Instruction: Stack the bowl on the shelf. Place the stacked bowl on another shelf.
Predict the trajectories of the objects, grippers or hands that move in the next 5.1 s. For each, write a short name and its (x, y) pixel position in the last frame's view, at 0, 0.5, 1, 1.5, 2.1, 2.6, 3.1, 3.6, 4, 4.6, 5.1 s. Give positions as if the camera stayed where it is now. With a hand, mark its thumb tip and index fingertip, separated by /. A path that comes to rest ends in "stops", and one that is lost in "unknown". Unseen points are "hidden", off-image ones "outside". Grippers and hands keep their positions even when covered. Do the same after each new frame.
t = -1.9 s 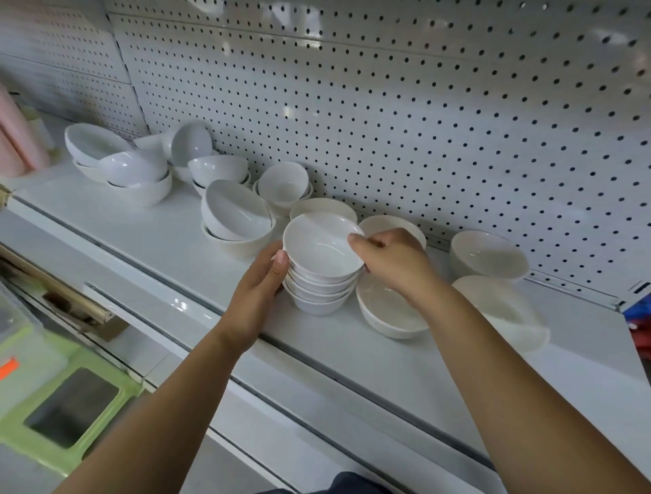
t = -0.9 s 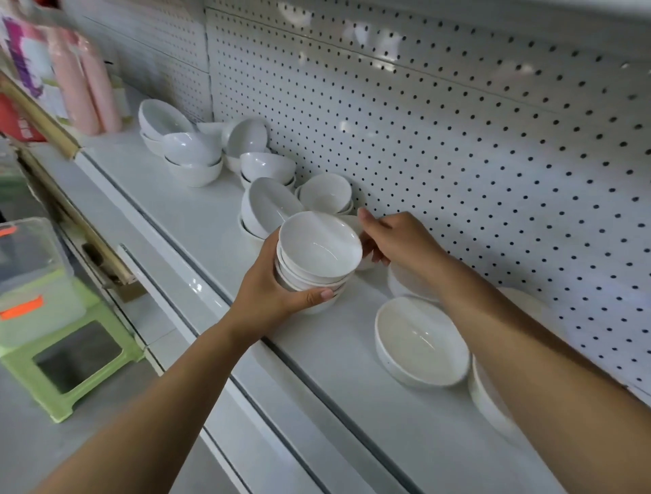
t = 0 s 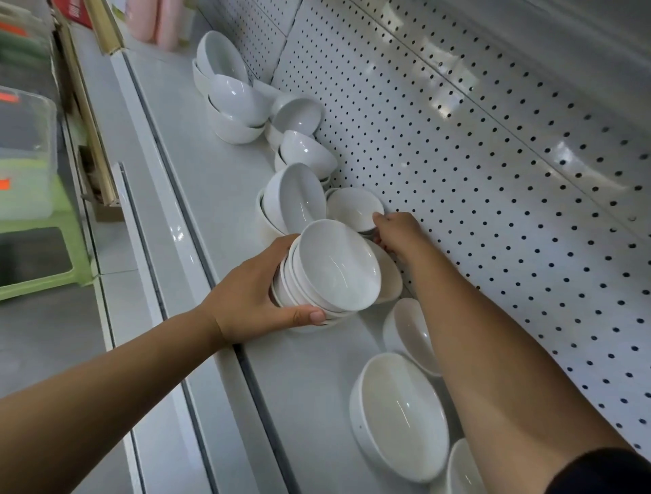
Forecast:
stack of white bowls: (329, 273) (328, 274) (329, 277) (301, 292) (293, 278) (304, 279) (302, 276) (299, 271) (301, 268) (307, 273) (317, 288)
small white bowl: (355, 210) (377, 193) (385, 224) (346, 251) (327, 236) (332, 235) (330, 233) (325, 224) (327, 220) (334, 229) (355, 242)
left hand: (324, 316)/(316, 233) (323, 313)/(316, 233) (319, 311)/(316, 235) (290, 251)/(318, 236) (299, 283)/(368, 215) (307, 270)/(338, 217) (298, 259)/(363, 230) (300, 257)/(346, 214) (303, 255)/(349, 214) (307, 260)/(355, 219) (320, 266)/(374, 234)
right hand: (377, 215)/(372, 234) (401, 208)/(389, 221) (419, 246)/(411, 262) (382, 282)/(373, 299) (346, 323)/(339, 338) (266, 297)/(336, 306) (291, 288)/(362, 295) (274, 285)/(344, 289) (278, 288)/(341, 281) (263, 290)/(336, 295) (272, 302)/(345, 307)

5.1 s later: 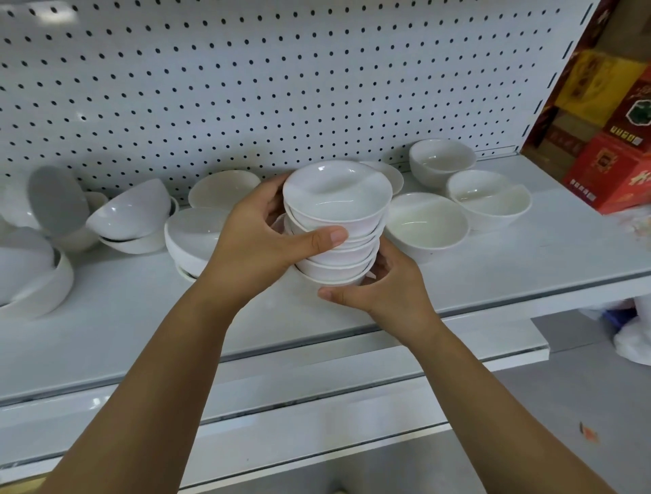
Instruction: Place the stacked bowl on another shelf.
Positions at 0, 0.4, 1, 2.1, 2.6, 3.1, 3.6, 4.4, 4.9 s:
stack of white bowls: (337, 249) (443, 255) outside hidden hidden hidden outside outside outside
small white bowl: (337, 198) (452, 186) outside hidden hidden hidden hidden outside outside
left hand: (340, 237)/(316, 179) (456, 225)/(408, 168) outside unknown
right hand: (325, 294)/(349, 233) (428, 305)/(452, 227) outside unknown

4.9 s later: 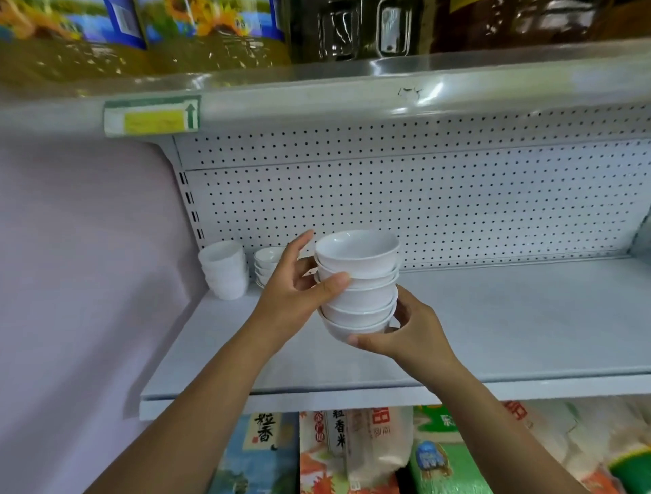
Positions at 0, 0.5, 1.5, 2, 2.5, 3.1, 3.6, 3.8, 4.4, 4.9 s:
stack of white bowls: (358, 304) (367, 295) (362, 295) (344, 275) (333, 265) (331, 266) (327, 269) (327, 269) hidden hidden
small white bowl: (357, 252) (365, 261) (361, 261) (341, 246) (330, 239) (327, 239) (326, 244) (326, 244) hidden hidden
left hand: (351, 277)/(322, 233) (353, 273)/(344, 253) (349, 273)/(341, 268) (332, 263)/(324, 256) (323, 252)/(315, 247) (315, 264)/(311, 245) (316, 330)/(311, 295) (321, 386)/(311, 344) outside unknown
right hand: (353, 341)/(367, 291) (364, 328)/(370, 289) (359, 322)/(362, 286) (341, 296)/(347, 275) (328, 287)/(333, 268) (334, 292)/(345, 264) (359, 344)/(375, 297) (366, 399)/(378, 339) outside unknown

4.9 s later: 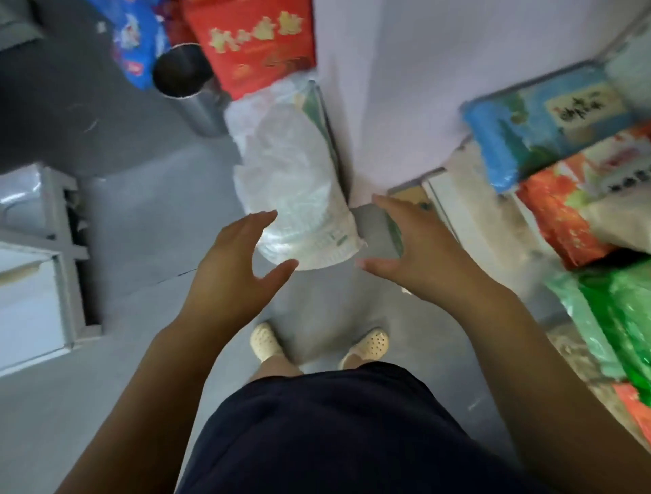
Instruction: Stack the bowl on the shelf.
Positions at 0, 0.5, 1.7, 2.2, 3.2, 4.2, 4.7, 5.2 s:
left hand: (295, 261)/(273, 209) outside outside outside outside outside outside outside
right hand: (358, 262)/(372, 194) outside outside outside outside outside outside outside

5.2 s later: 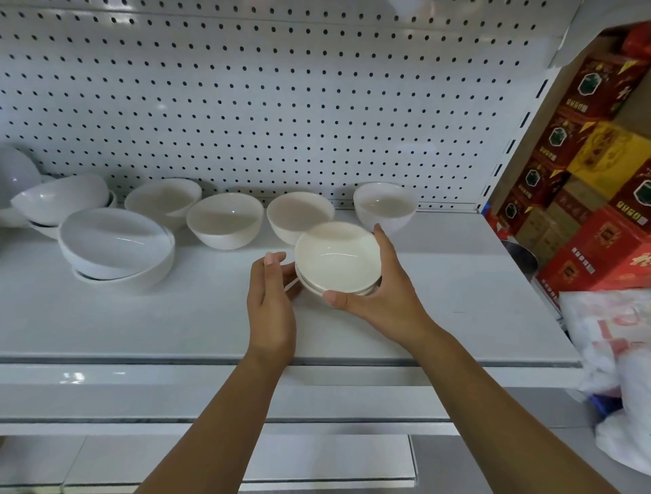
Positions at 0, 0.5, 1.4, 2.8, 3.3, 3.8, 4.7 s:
cream ceramic bowl: (328, 293) (322, 291) (238, 293) (193, 297) stops
cream ceramic bowl: (338, 260) (319, 260) (237, 259) (228, 262) stops
wide white bowl: (115, 242) (115, 242) (123, 239) (53, 272) (70, 218) (105, 253) (95, 254)
cream ceramic bowl: (128, 279) (128, 279) (133, 277) (53, 310) outside outside (133, 212)
left hand: (265, 257)/(287, 255) (194, 269)/(205, 269) (149, 274)/(77, 250) (95, 320)/(38, 257) (9, 311)/outside outside (175, 252)/(136, 186)
right hand: (325, 295)/(375, 223) (312, 313)/(354, 221) (225, 318)/(268, 218) (14, 277)/(28, 282) (68, 218)/(80, 231) (100, 279)/(115, 283) (276, 233)/(269, 229)

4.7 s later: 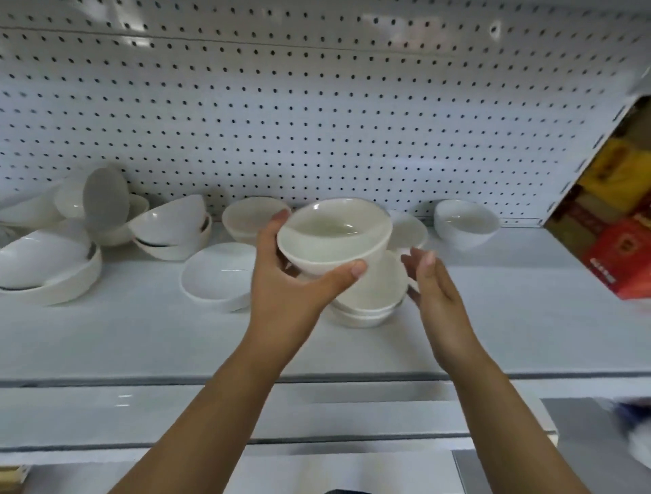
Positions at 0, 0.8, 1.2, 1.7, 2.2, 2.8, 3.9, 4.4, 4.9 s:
cream ceramic bowl: (364, 317) (381, 318) (430, 317) (417, 313) stops
cream ceramic bowl: (373, 288) (380, 306) (431, 305) (422, 301) stops
cream ceramic bowl: (335, 235) (396, 274) (445, 272) (442, 277) stops
cream ceramic bowl: (324, 234) (324, 234) (324, 234) (321, 237) (331, 230) (435, 232) (390, 254) stops
cream ceramic bowl: (252, 218) (252, 218) (252, 218) (252, 218) (252, 218) (252, 218) (252, 218) (266, 220) (309, 203)
left hand: (364, 273)/(297, 209) (411, 315)/(360, 244) (437, 289)/(395, 236) (343, 264)/(318, 246) (335, 257)/(325, 250) (412, 254)/(411, 237) (295, 218)/(287, 213) (279, 234)/(263, 243) (303, 197)/(294, 209)
right hand: (431, 252)/(405, 247) (446, 276)/(407, 266) (497, 278)/(459, 265) (493, 272)/(453, 258) (492, 270)/(451, 259) (496, 268)/(450, 258) (442, 257)/(408, 253) (437, 256)/(399, 248) (438, 258)/(399, 249)

